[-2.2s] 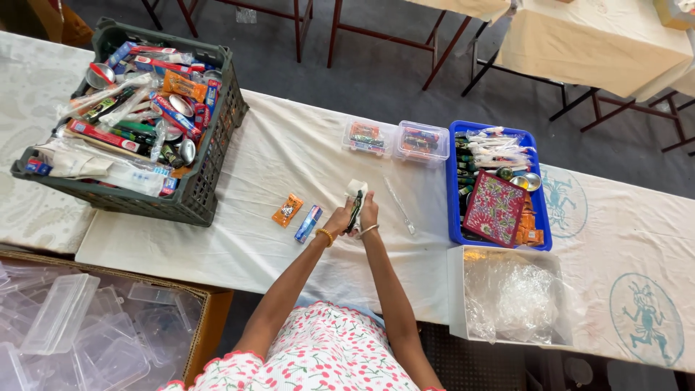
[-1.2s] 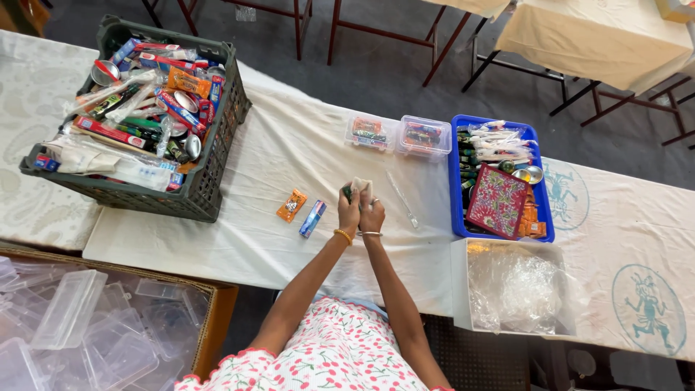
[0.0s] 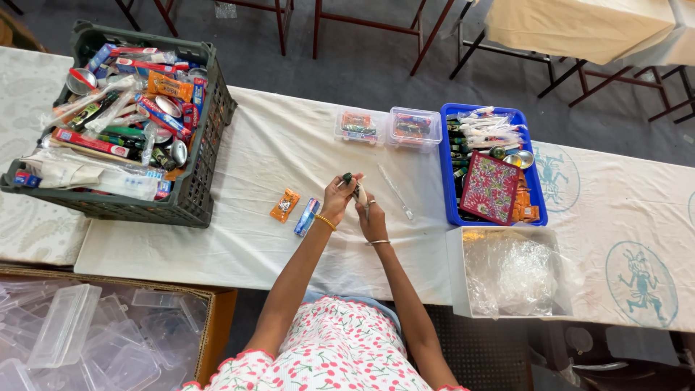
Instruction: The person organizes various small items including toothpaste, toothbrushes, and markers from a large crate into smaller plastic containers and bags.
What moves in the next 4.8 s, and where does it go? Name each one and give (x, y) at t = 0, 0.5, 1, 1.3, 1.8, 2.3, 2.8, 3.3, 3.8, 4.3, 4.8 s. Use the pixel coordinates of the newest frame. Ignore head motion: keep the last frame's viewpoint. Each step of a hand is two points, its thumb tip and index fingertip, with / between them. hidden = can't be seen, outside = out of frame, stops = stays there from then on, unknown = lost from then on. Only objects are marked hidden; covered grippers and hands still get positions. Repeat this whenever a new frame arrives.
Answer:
small dark green bottle: (351, 185) (342, 196) (326, 219) (327, 218) (328, 221) (351, 210) (337, 201) (352, 197) (388, 208) (399, 210) (384, 191)
white wiping cloth: (362, 195) (406, 204) stops
clear plastic bag: hidden hidden hidden hidden hidden (436, 200) (377, 187) (373, 199) (354, 215) (352, 216) (345, 179)
left hand: (353, 179)/(351, 177) (333, 179)/(337, 179) (329, 201)/(329, 202) (330, 202)/(330, 202) (332, 204)/(331, 204) (362, 190)/(361, 196) (357, 194)/(342, 191) (360, 206)/(349, 196) (337, 219)/(340, 194) (351, 244)/(354, 234) (364, 190)/(353, 191)
right hand: (358, 201)/(361, 188) (389, 213)/(418, 207) (477, 272)/(508, 269) (485, 278)/(513, 275) (505, 276)/(515, 278) (456, 207)/(457, 206) (388, 187)/(412, 184) (346, 202)/(351, 190) (406, 205)/(407, 205) (416, 214)/(414, 215) (394, 199)/(398, 191)

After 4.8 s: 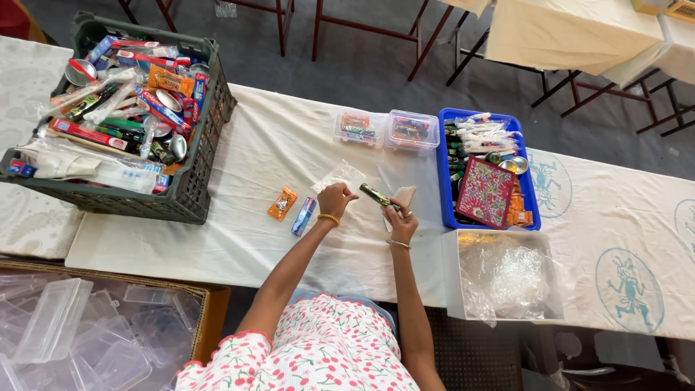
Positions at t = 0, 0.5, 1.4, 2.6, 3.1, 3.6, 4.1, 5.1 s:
small dark green bottle: (379, 198) (371, 209) (333, 185) (316, 195) (320, 189) (308, 194) (274, 181) (291, 173)
clear plastic bag: (341, 185) (342, 178) (339, 175) (334, 184) (337, 183) (325, 185) (289, 173) (309, 163)
small blue toothpaste box: (304, 215) (304, 215) (304, 215) (304, 215) (304, 215) (301, 219) (299, 221) (347, 189)
left hand: (359, 196)/(348, 196) (363, 198)/(353, 198) (318, 174)/(329, 172) (326, 187)/(336, 186) (329, 182)/(336, 183) (317, 185)/(324, 185) (280, 171)/(286, 167) (289, 164)/(304, 157)
right hand: (389, 206)/(392, 198) (367, 210)/(373, 201) (349, 203)/(349, 194) (342, 239)/(338, 232) (471, 390)/(427, 388) unknown

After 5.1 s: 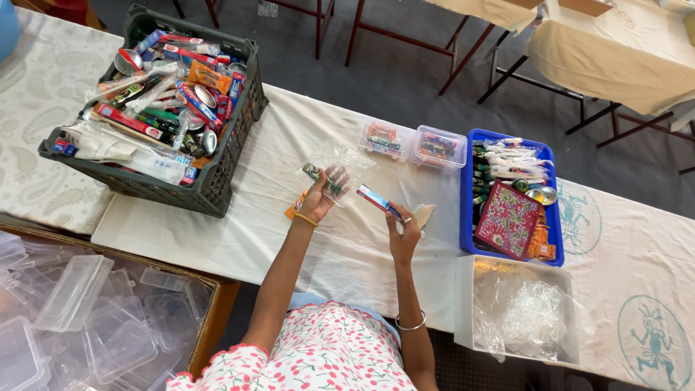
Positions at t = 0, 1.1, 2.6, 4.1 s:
small dark green bottle: (323, 179) (333, 192) (314, 184) (339, 198)
clear plastic bag: (341, 171) (351, 184) (331, 174) (357, 188)
small blue toothpaste box: (379, 202) (344, 188) (321, 179) (347, 191)
orange sachet: (296, 206) (296, 206) (388, 200) (361, 183)
left hand: (322, 169)/(337, 164) (347, 190)/(352, 183) (322, 174)/(327, 172) (354, 196)/(356, 193)
right hand: (389, 212)/(394, 201) (361, 209)/(364, 196) (385, 211)/(389, 198) (377, 204)/(374, 194)

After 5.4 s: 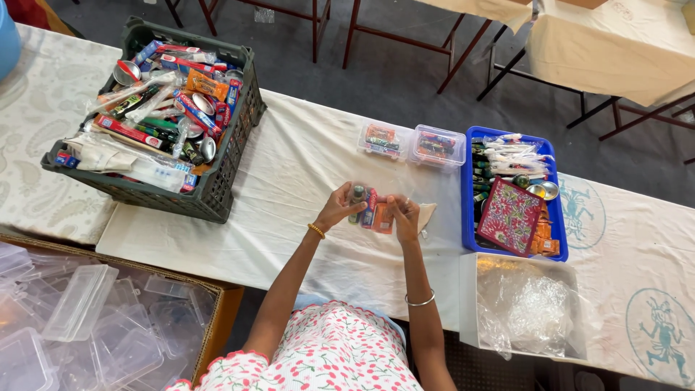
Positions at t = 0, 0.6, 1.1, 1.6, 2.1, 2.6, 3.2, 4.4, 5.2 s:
small dark green bottle: (356, 203) (348, 219) (346, 222) (348, 217) (349, 218) (341, 217) (334, 215) (375, 214) (413, 206)
clear plastic bag: (371, 209) (365, 219) (363, 223) (366, 216) (364, 212) (356, 197) (344, 201) (383, 202) (426, 199)
small blue toothpaste box: (369, 207) (362, 219) (361, 223) (361, 218) (362, 215) (343, 198) (341, 206) (381, 206) (423, 201)
orange sachet: (382, 217) (376, 227) (375, 231) (376, 222) (374, 213) (357, 190) (347, 191) (388, 192) (436, 189)
clear hinged plastic box: hidden hidden hidden hidden hidden (175, 316) (175, 316) (146, 322) (348, 204)
left hand: (365, 204)/(363, 185) (365, 201)/(366, 194) (359, 198)/(364, 193) (362, 190)/(363, 189) (365, 199)/(362, 189) (361, 208)/(363, 194) (359, 233)/(359, 214) (146, 304)/(135, 321) (355, 236)/(363, 232)
right hand: (389, 198)/(383, 199) (381, 204)/(377, 198) (383, 206)/(379, 202) (386, 208)/(381, 205) (389, 206)/(390, 207) (383, 194)/(369, 197) (364, 202)/(361, 204) (401, 207)/(401, 210) (443, 211)/(441, 206)

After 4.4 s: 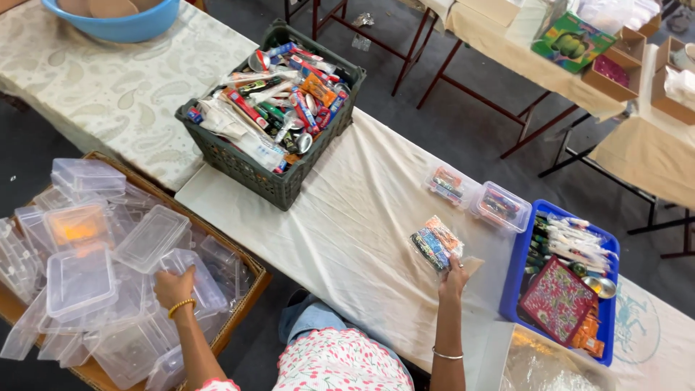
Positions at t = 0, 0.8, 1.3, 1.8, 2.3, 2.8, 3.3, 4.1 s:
small dark green bottle: (425, 252) (468, 257) (423, 256) (397, 262) (397, 271) stops
clear plastic bag: (437, 243) (484, 254) (435, 246) (401, 249) (397, 255) (393, 258) stops
small blue toothpaste box: (433, 247) (481, 255) (432, 250) (399, 253) (398, 262) stops
orange sachet: (444, 235) (497, 248) (442, 235) (403, 237) (401, 246) (397, 250) stops
clear hinged plastic box: (193, 282) (405, 234) (399, 250) stops
left hand: (198, 266)/(183, 279) (403, 267)/(411, 266) (395, 278)/(399, 272) (391, 256)/(395, 226) (388, 272)/(405, 243) (386, 272)/(398, 247) (385, 270)/(397, 246) (379, 270)/(399, 249)
right hand: (453, 254)/(452, 256) (499, 272)/(497, 266) (455, 258)/(451, 255) (417, 247)/(412, 249) (411, 257)/(408, 261) (411, 264)/(414, 257) (409, 283)/(406, 251) (408, 280)/(408, 255)

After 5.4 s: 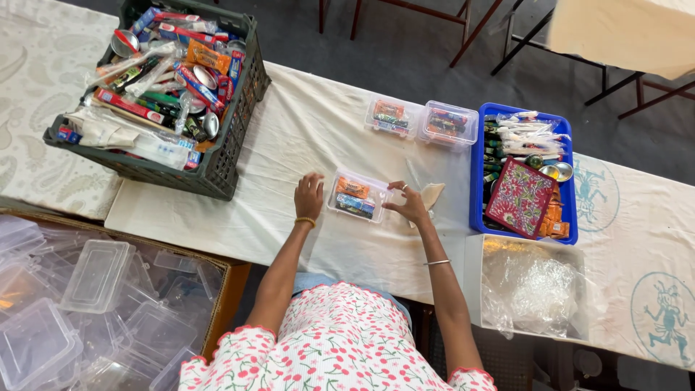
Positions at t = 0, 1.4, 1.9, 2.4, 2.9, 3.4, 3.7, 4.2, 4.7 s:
clear plastic bag: (354, 198) (359, 194) (358, 194) (361, 192) (368, 160) (383, 122) (388, 123) (393, 111) (393, 111)
small blue toothpaste box: (354, 203) (360, 202) (360, 202) (362, 199) (369, 167) (384, 127) (388, 129) (392, 116) (392, 116)
orange sachet: (352, 188) (356, 186) (357, 187) (360, 184) (366, 149) (378, 115) (384, 115) (390, 103) (390, 103)
clear hinged plastic box: (357, 197) (358, 194) (358, 193) (360, 190) (370, 159) (386, 121) (390, 123) (394, 111) (394, 111)
left hand: (324, 184)/(325, 178) (343, 206)/(351, 188) (344, 210)/(349, 189) (346, 210)/(349, 189) (352, 175)/(345, 162) (371, 128)/(356, 122) (371, 134)/(361, 124) (369, 147)/(358, 135) (321, 208)/(323, 198)
right hand: (382, 205)/(389, 188) (371, 224)/(376, 174) (371, 222)/(376, 173) (371, 221)/(378, 173) (378, 189)/(398, 148) (371, 225)/(393, 204) (377, 227)/(398, 210) (391, 226)/(409, 210) (471, 207)/(475, 201)

